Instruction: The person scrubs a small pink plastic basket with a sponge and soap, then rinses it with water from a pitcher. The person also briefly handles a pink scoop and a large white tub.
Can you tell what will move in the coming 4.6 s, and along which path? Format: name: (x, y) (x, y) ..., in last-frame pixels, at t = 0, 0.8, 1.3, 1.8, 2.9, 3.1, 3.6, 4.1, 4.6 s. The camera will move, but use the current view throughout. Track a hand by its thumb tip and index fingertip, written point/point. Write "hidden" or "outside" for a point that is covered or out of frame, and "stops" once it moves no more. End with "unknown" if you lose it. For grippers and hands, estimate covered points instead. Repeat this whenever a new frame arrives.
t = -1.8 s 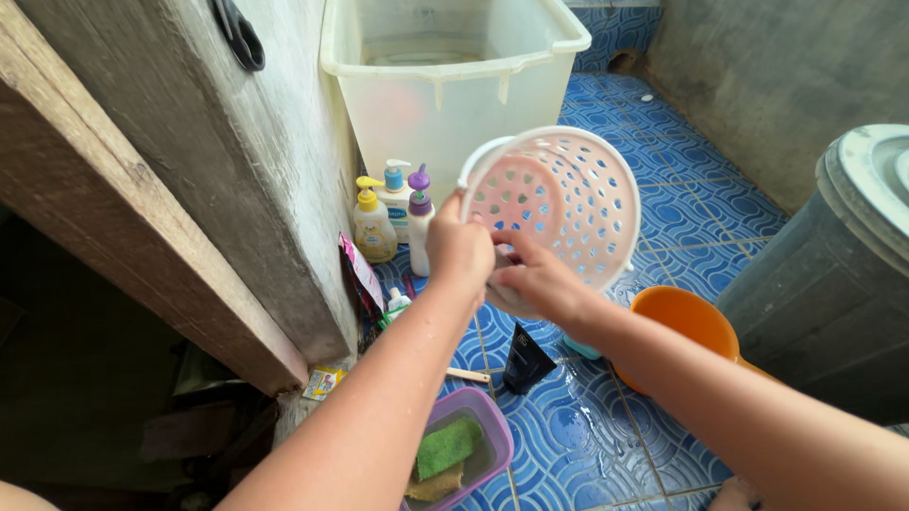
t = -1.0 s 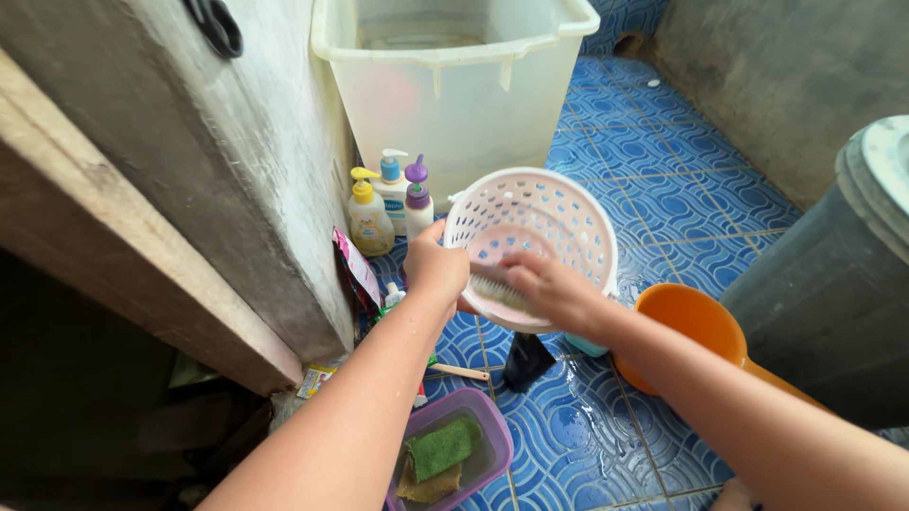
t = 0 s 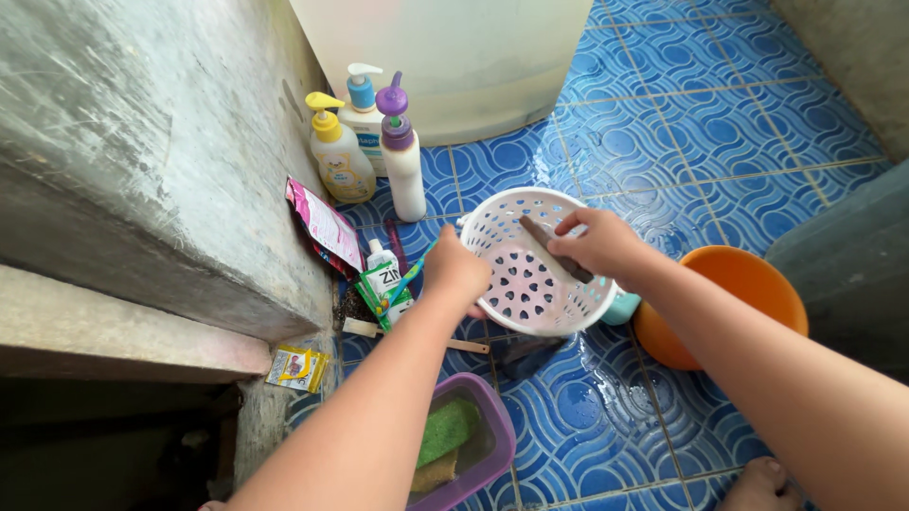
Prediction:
pink perforated plastic basket: (537, 261) (553, 260) (553, 265) (552, 266) (546, 271) (542, 266) (545, 158) (583, 79) (566, 15)
wooden scrub brush: (554, 248) (521, 285) (522, 276) (532, 265) (510, 282) (498, 287) (506, 201) (520, 148) (530, 134)
left hand: (481, 269)/(460, 236) (545, 343)/(492, 211) (538, 351)/(497, 213) (537, 353)/(490, 217) (470, 266)/(458, 264) (483, 290)/(493, 280) (467, 205)/(474, 168) (467, 129)/(465, 72) (460, 89)/(444, 23)
right hand: (551, 246)/(554, 235) (524, 294)/(514, 285) (527, 291)/(522, 288) (541, 288)/(542, 273) (515, 270)/(513, 264) (505, 276)/(500, 272) (510, 213)/(515, 200) (523, 172)/(524, 136) (534, 164)/(542, 116)

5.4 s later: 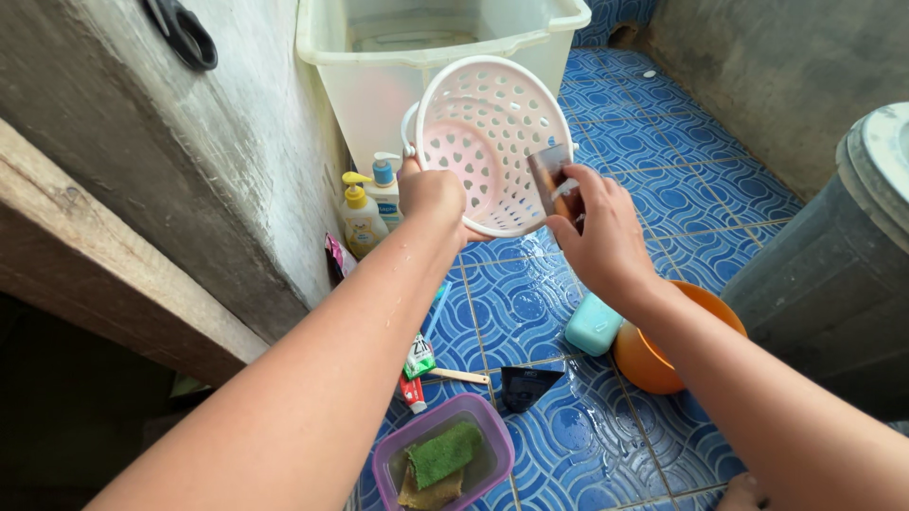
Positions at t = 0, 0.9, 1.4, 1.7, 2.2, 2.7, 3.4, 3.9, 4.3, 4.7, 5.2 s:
pink perforated plastic basket: (491, 146) (433, 152) (484, 153) (507, 166) (566, 212) (564, 222) (549, 212) (540, 212) (535, 217) (533, 197) (512, 170)
wooden scrub brush: (557, 185) (491, 240) (476, 241) (503, 232) (510, 243) (503, 254) (521, 249) (520, 250) (510, 253) (493, 246) (480, 237)
left hand: (435, 169)/(422, 146) (386, 188)/(391, 167) (427, 203)/(405, 140) (443, 208)/(430, 149) (487, 241)/(485, 189) (483, 250)/(479, 191) (468, 240)/(463, 192) (461, 234)/(462, 199) (460, 235)/(456, 199) (460, 228)/(465, 196) (440, 197)/(446, 183)
right hand: (547, 218)/(568, 164) (505, 274)/(490, 224) (489, 269)/(478, 236) (517, 256)/(502, 231) (521, 263)/(516, 238) (505, 263)/(502, 244) (532, 268)/(519, 246) (530, 272)/(516, 247) (528, 278)/(509, 253) (506, 264)/(501, 237) (497, 260)/(495, 229)

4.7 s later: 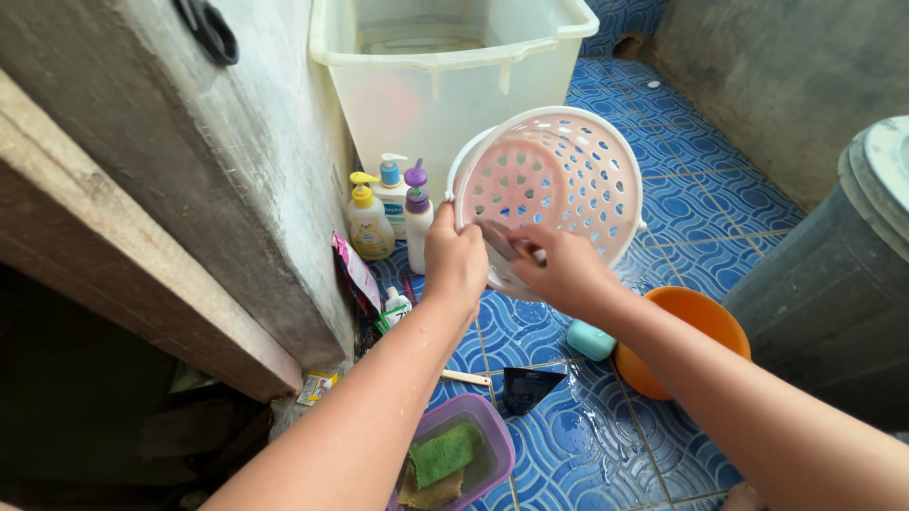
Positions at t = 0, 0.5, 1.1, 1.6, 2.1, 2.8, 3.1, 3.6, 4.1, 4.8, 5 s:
pink perforated plastic basket: (545, 199) (524, 172) (535, 180) (513, 167) (489, 166) (479, 167) (470, 178) (476, 179) (507, 177) (576, 201) (572, 199)
wooden scrub brush: (504, 247) (492, 237) (490, 242) (479, 235) (477, 237) (510, 207) (513, 211) (526, 211) (528, 229) (518, 250) (521, 246)
left hand: (472, 228)/(477, 197) (453, 197)/(459, 184) (458, 199)/(466, 189) (439, 188)/(438, 174) (422, 190)/(425, 174) (436, 217)/(419, 182) (420, 211)/(437, 188) (423, 207)/(427, 182) (445, 201)/(445, 158) (494, 213)/(497, 167) (495, 215)/(496, 167)
right hand: (517, 264)/(512, 238) (509, 260)/(507, 230) (492, 270)/(507, 240) (482, 271)/(491, 237) (477, 284)/(496, 237) (520, 244)/(527, 203) (525, 251)/(527, 210) (536, 248)/(547, 208) (542, 259)/(543, 223) (514, 258)/(519, 235) (523, 251)/(520, 225)

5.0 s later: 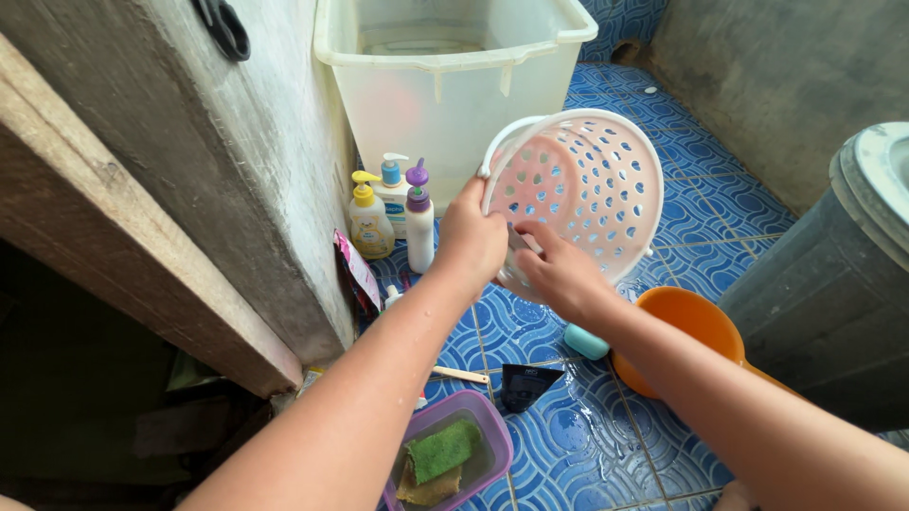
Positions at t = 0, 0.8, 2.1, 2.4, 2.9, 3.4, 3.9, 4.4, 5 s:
pink perforated plastic basket: (571, 202) (569, 215) (540, 175) (575, 206) (564, 229) (578, 198) (537, 163) (507, 164) (492, 176)
wooden scrub brush: (520, 247) (529, 271) (512, 242) (530, 234) (539, 247) (521, 235) (504, 238) (482, 241) (626, 190)
left hand: (495, 216)/(496, 169) (495, 221)/(502, 177) (492, 222)/(500, 220) (508, 232)/(483, 191) (503, 252)/(467, 190) (509, 237)/(471, 171) (483, 208)/(443, 145) (465, 192)/(425, 159) (455, 238)/(469, 228)
right hand: (522, 252)/(519, 226) (512, 254)/(504, 231) (487, 281)/(484, 241) (525, 246)/(522, 213) (554, 277)/(528, 253) (517, 249)/(510, 226) (490, 246)/(482, 217) (495, 273)/(478, 236) (619, 168)/(620, 167)

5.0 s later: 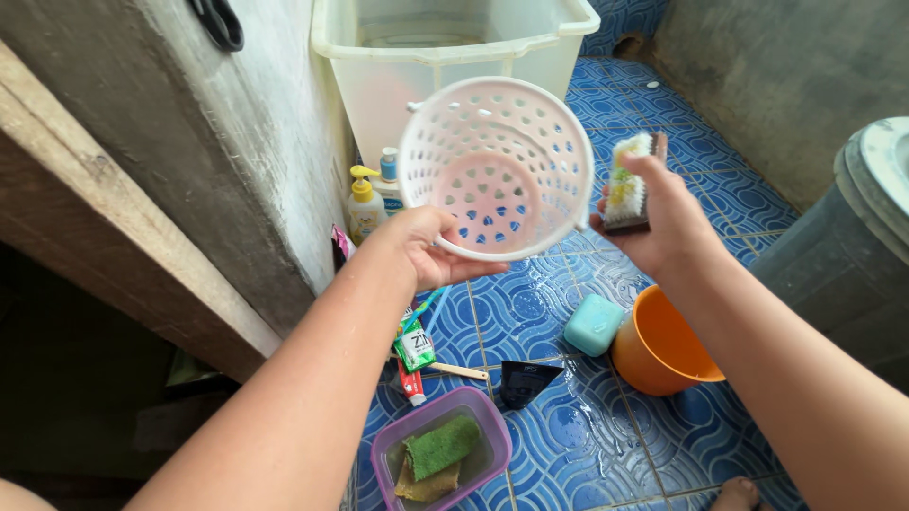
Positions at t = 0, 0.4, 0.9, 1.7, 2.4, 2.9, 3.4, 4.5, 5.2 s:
pink perforated plastic basket: (494, 170) (514, 204) (523, 260) (518, 300) (513, 298) (505, 310) (503, 303) (532, 280) (503, 286)
wooden scrub brush: (631, 185) (614, 219) (612, 186) (532, 194) (522, 192) (497, 204) (499, 201) (613, 183) (485, 178)
left hand: (456, 233)/(470, 223) (482, 207)/(420, 155) (516, 219)/(515, 212) (504, 238)/(504, 232) (500, 236)/(502, 232) (492, 242)/(495, 245) (493, 240)/(493, 240) (496, 214)/(503, 209) (492, 220)/(491, 220)
right hand: (624, 162)/(625, 162) (585, 212)/(603, 209) (606, 166)/(612, 160) (533, 207)/(525, 174) (522, 212)/(516, 178) (503, 232)/(487, 197) (504, 225)/(492, 194) (613, 180)/(613, 158) (499, 200)/(492, 149)

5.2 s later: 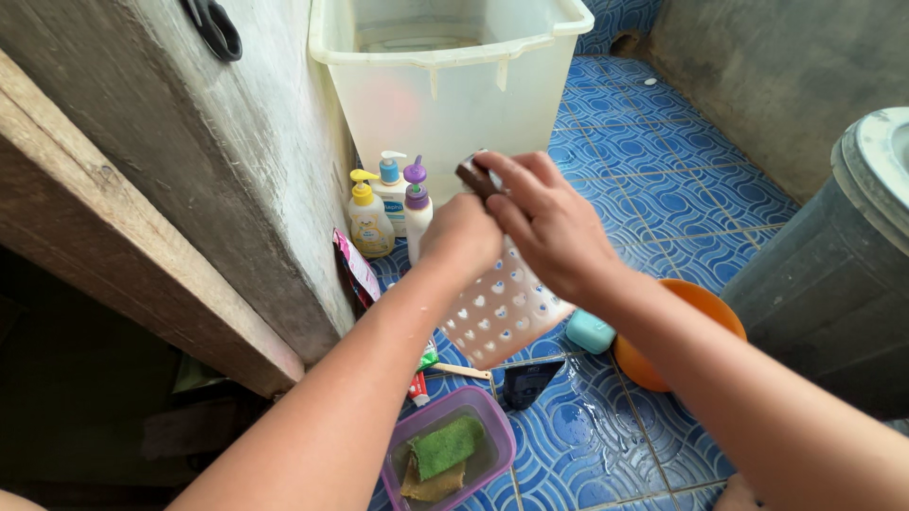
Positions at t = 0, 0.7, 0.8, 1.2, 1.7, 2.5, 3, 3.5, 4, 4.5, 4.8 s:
pink perforated plastic basket: (504, 288) (510, 285) (509, 279) (506, 293) (528, 276) (536, 286) (519, 301) (557, 267) (510, 295) (516, 257) (495, 265)
wooden scrub brush: (483, 182) (516, 175) (557, 174) (494, 181) (610, 201) (563, 168) (503, 186) (630, 187) (490, 183) (579, 159) (502, 169)
left hand: (492, 223)/(491, 222) (500, 211)/(503, 224) (497, 212)/(507, 216) (498, 219)/(504, 228) (485, 215)/(498, 212) (518, 223)/(521, 230) (504, 225)/(510, 238) (508, 214)/(517, 215) (496, 221)/(500, 222) (498, 177)/(495, 181) (488, 192)/(486, 202)
right hand: (498, 203)/(489, 154) (529, 199)/(519, 154) (563, 192)/(556, 153) (509, 211)/(498, 162) (599, 206)/(601, 171) (569, 187)/(565, 147) (513, 211)/(504, 159) (628, 171)/(621, 149) (510, 211)/(497, 162) (582, 170)/(585, 138) (517, 200)/(511, 157)

